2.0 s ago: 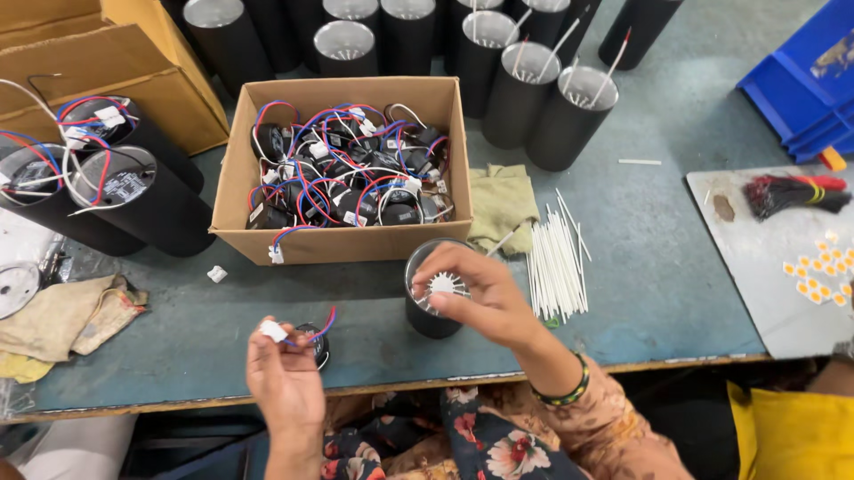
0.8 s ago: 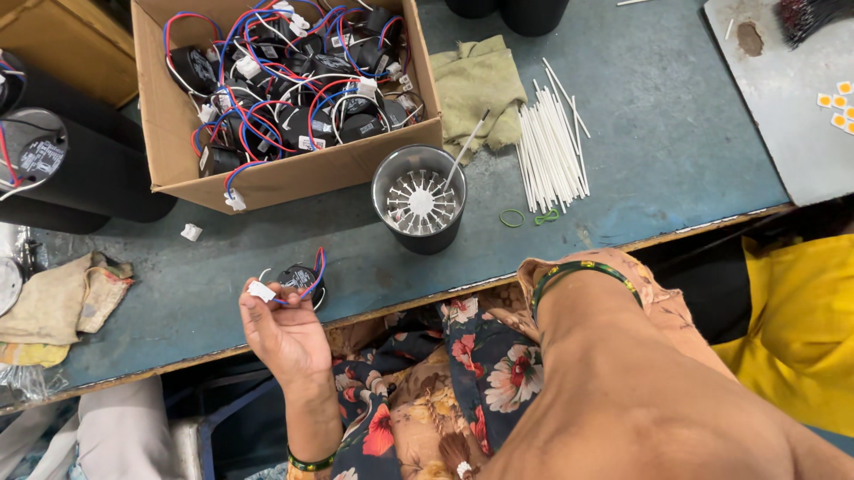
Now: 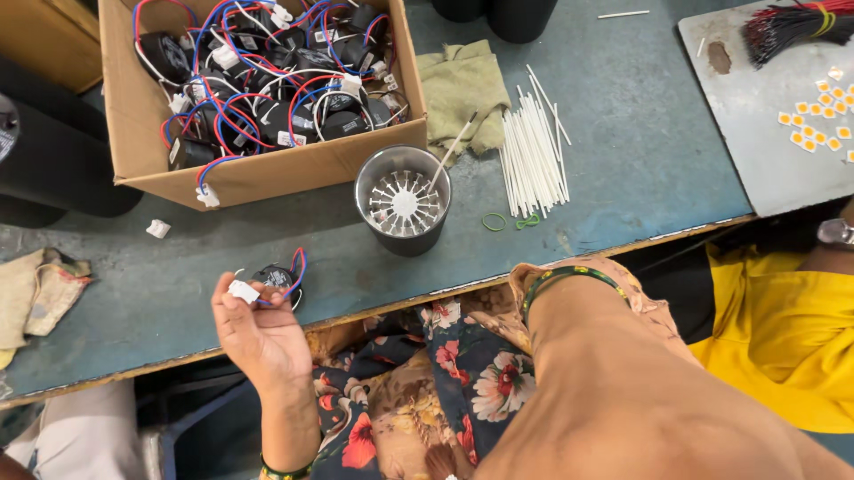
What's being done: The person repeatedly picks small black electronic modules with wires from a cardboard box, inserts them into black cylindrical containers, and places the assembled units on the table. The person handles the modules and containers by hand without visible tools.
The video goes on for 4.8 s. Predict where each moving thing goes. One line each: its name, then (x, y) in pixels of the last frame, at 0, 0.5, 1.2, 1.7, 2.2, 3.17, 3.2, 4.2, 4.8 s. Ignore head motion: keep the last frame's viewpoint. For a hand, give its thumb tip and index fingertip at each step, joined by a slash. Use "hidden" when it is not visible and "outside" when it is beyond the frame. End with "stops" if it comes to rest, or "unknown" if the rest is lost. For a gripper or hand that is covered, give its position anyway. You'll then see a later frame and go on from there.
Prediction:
round black module with wires: (276, 284) (278, 282) (272, 277) (244, 290) (237, 275) (231, 289) stops
left hand: (219, 300)/(223, 278) (227, 296)/(224, 273) (268, 263)/(277, 250) (279, 254)/(284, 254) (302, 208)/(307, 190) (335, 227)/(345, 212) (338, 232)/(347, 217) (363, 251)/(348, 232) (365, 249)/(347, 235)
right hand: outside/(692, 449) outside/(148, 408) (283, 298)/(205, 223) (480, 129)/(465, 121) (378, 159)/(366, 153) (372, 205)/(369, 194) (372, 208)/(369, 196) (371, 224)/(371, 217) (369, 231)/(368, 219)

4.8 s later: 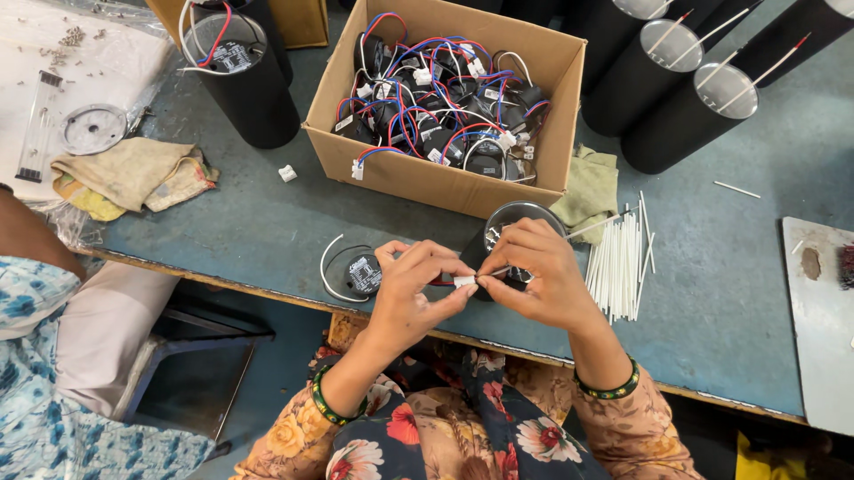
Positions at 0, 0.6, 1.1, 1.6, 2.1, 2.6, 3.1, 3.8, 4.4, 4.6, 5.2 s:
round black module with wires: (364, 273) (359, 277) (362, 276) (356, 274) (362, 272) (375, 272) (376, 273) (385, 272) stops
left hand: (471, 292)/(466, 276) (447, 260)/(448, 250) (432, 248)/(431, 237) (424, 235)/(429, 225) (484, 267)/(481, 247) (499, 282)/(473, 260) (500, 284)/(482, 279) (435, 290)/(415, 251) (445, 327)/(439, 300) (437, 363)/(431, 332) (356, 377)/(347, 346)
right hand: (484, 281)/(489, 272) (643, 252)/(652, 233) (570, 248)/(568, 237) (543, 250)/(547, 235) (522, 266)/(532, 258) (516, 280)/(524, 274) (512, 285)/(519, 277) (610, 287)/(612, 276) (591, 304)/(590, 296) (588, 337)/(587, 326) (553, 354)/(554, 350)

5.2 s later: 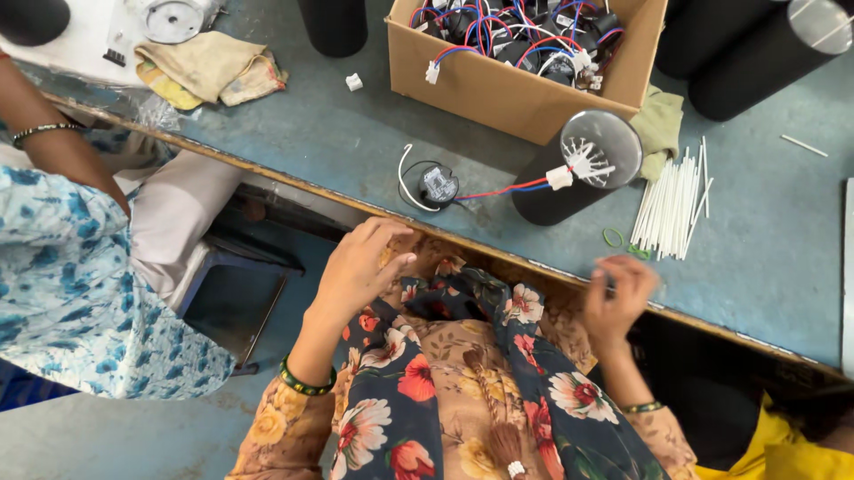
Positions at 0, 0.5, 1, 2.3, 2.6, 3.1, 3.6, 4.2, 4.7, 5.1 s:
round black module with wires: (438, 185) (439, 181) (446, 189) (463, 236) (508, 255) (493, 263) (473, 177) (499, 176) (518, 195) (523, 213)
left hand: (416, 258)/(409, 229) (437, 197)/(429, 153) (366, 221)/(356, 220) (444, 217)/(469, 219) (472, 241)/(497, 241) (457, 237)/(520, 214) (462, 183)/(481, 142) (515, 193)/(486, 135) (528, 212)/(524, 160) (535, 221)/(536, 179)
right hand: (598, 269)/(600, 264) (452, 211)/(458, 182) (466, 209)/(472, 182) (506, 208)/(500, 197) (533, 198)/(532, 195) (527, 203)/(529, 180) (559, 165)/(567, 140) (543, 215)/(543, 202) (558, 214)/(566, 203) (553, 220)/(570, 197)

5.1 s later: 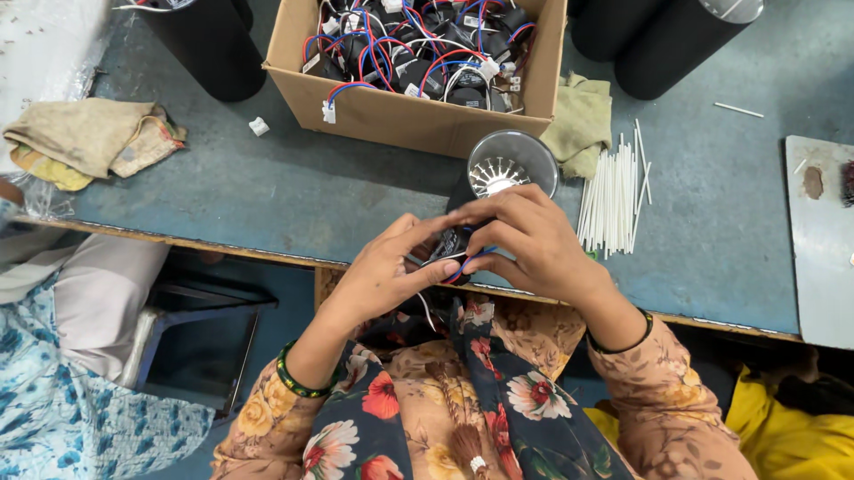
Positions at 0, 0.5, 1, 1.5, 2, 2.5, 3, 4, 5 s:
round black module with wires: (448, 249) (462, 258) (433, 257) (439, 250) (449, 248) (430, 260) (460, 289) (492, 273) (510, 226)
left hand: (452, 268)/(450, 218) (466, 286)/(467, 229) (458, 291)/(453, 222) (452, 278)/(443, 217) (461, 280)/(463, 221) (438, 283)/(440, 241) (453, 301)/(469, 275) (486, 312)/(492, 265) (500, 268)/(527, 196)
right hand: (466, 269)/(477, 244) (469, 270)/(474, 240) (448, 299)/(443, 280) (454, 231)/(465, 213) (458, 182)/(464, 164) (477, 301)/(480, 298) (477, 273)/(473, 267) (592, 250)/(579, 259) (610, 229)/(564, 210)

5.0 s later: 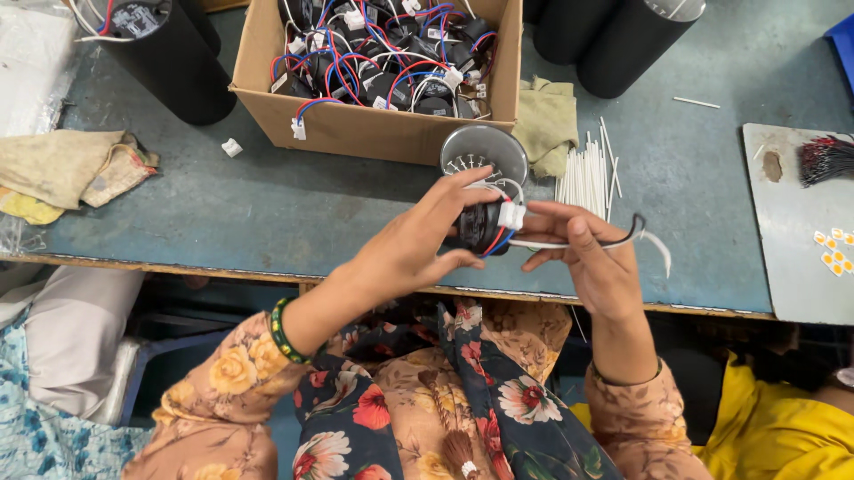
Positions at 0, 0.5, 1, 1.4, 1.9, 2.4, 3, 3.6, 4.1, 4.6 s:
black cylindrical housing: (480, 171) (480, 171) (480, 171) (480, 171) (480, 171) (480, 171) (480, 203) (489, 193) stops
round black module with wires: (482, 225) (511, 201) (514, 185) (506, 187) (495, 182) (518, 198) (487, 187) stops
left hand: (475, 267)/(493, 194) (507, 232)/(520, 164) (498, 215)/(513, 152) (498, 222)/(508, 156) (500, 218)/(499, 150) (500, 191)/(498, 178) (467, 235)/(475, 170) (464, 242)/(455, 168) (465, 240)/(469, 150) (462, 238)/(467, 160)
right hand: (577, 222)/(534, 207) (601, 179)/(555, 173) (592, 154)/(549, 149) (575, 142)/(530, 149) (578, 142)/(555, 137) (525, 220)/(530, 177) (505, 235)/(511, 182) (502, 237)/(502, 172) (495, 238)/(500, 160) (486, 245)/(483, 159)

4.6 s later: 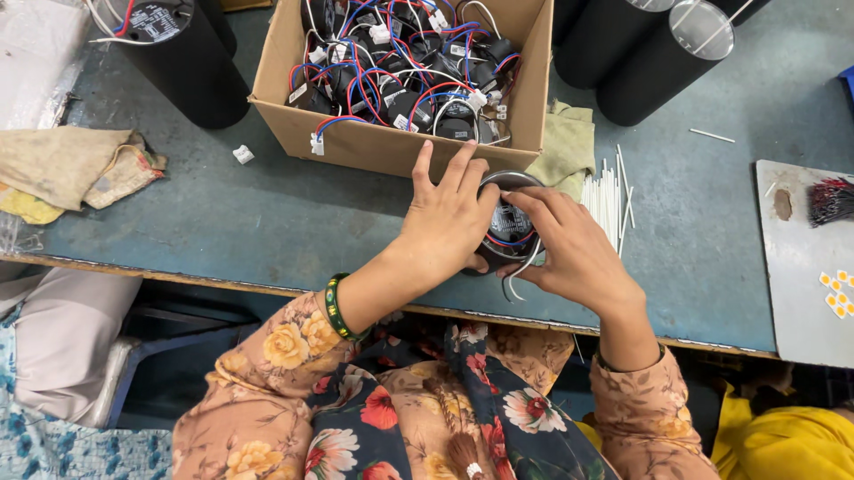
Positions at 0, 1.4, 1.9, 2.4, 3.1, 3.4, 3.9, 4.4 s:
black cylindrical housing: (507, 224) (61, 113) outside (60, 7) stops
round black module with wires: (508, 219) (11, 108) outside outside stops
black cylindrical housing: hidden (651, 63) (651, 63) (651, 63) (658, 59) (657, 93) (519, 264) (409, 241)
small black piece: hidden (532, 271) (520, 275) (512, 272) (355, 255) (362, 255) (362, 258) (345, 256)
left hand: (476, 265)/(487, 190) (96, 113)/outside outside (25, 14)/outside (370, 243)/(369, 233) (379, 245)/(378, 239) (380, 246)/(380, 244) (360, 239)/(364, 244)
right hand: (503, 277)/(507, 194) (513, 267)/(530, 242) (508, 268)/(517, 254) (503, 267)/(507, 256) (618, 91)/(693, 25) (636, 117)/(659, 111) (553, 303)/(567, 277) (437, 295)/(438, 272)

